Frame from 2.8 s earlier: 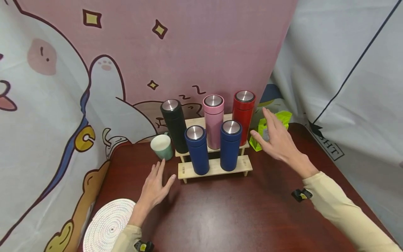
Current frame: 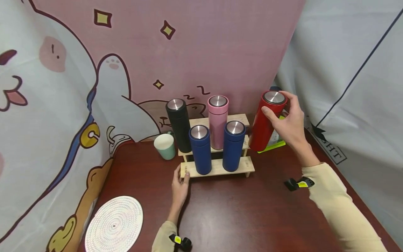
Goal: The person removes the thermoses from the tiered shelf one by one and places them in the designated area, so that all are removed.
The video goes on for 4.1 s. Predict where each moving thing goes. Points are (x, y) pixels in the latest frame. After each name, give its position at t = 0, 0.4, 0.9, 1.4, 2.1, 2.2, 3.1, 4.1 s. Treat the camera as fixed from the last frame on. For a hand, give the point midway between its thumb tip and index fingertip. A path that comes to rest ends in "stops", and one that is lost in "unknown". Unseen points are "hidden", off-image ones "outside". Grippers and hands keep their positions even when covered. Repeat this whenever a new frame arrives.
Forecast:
red thermos: (266, 122) (281, 126) (300, 133) (312, 139) (332, 146) (333, 146) (331, 150) (335, 153)
right hand: (277, 100) (292, 105) (313, 113) (327, 120) (353, 126) (354, 127) (350, 133) (327, 96)

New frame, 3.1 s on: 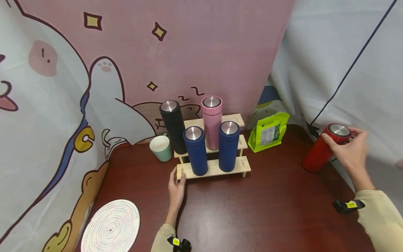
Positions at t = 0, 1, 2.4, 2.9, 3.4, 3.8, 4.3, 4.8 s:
pink thermos: (212, 122) (212, 122) (212, 122) (212, 122) (212, 122) (214, 123) (222, 117) (235, 112)
right hand: (344, 130) (319, 95) (240, 93) (222, 101) (216, 106) (219, 105) (229, 99) (243, 95)

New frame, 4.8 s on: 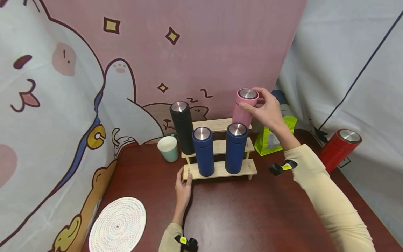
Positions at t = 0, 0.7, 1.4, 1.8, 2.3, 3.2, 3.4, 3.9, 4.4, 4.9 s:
pink thermos: (243, 114) (264, 118) (285, 127) (293, 136) (299, 144) (306, 151) stops
right hand: (251, 98) (276, 96) (300, 107) (308, 117) (314, 129) (319, 137) (319, 138) (317, 123) (288, 108) (256, 102)

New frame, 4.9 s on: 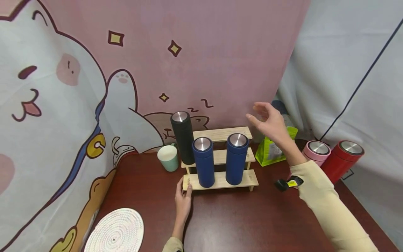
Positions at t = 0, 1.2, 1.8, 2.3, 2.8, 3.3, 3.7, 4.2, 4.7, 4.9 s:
black thermos: (184, 138) (184, 138) (184, 139) (188, 136) (200, 131) (216, 133) (227, 131) (241, 127) (255, 133) (261, 133)
right hand: (256, 111) (192, 117) (184, 119) (190, 117) (203, 114) (219, 113) (233, 112) (249, 111) (265, 111) (271, 111)

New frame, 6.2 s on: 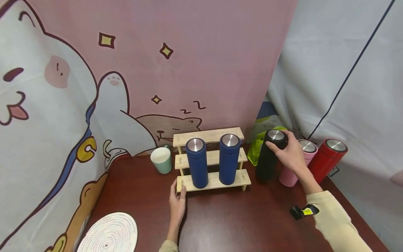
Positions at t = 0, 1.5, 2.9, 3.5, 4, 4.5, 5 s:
blue thermos: (229, 160) (229, 160) (232, 161) (251, 168) (266, 176) (291, 180) (323, 186)
right hand: (281, 136) (269, 136) (238, 147) (259, 155) (276, 162) (305, 166) (341, 171)

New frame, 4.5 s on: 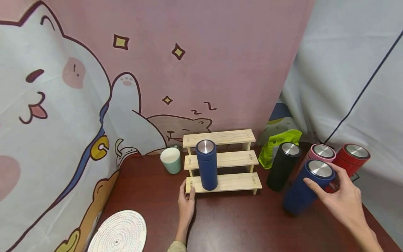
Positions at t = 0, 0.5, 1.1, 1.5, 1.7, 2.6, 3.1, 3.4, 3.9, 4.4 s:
blue thermos: (307, 188) (342, 195) (361, 192) stops
right hand: (321, 172) (361, 179) (382, 177) (385, 174) (387, 162) (320, 128) (282, 128) (260, 135) (225, 147) (211, 156)

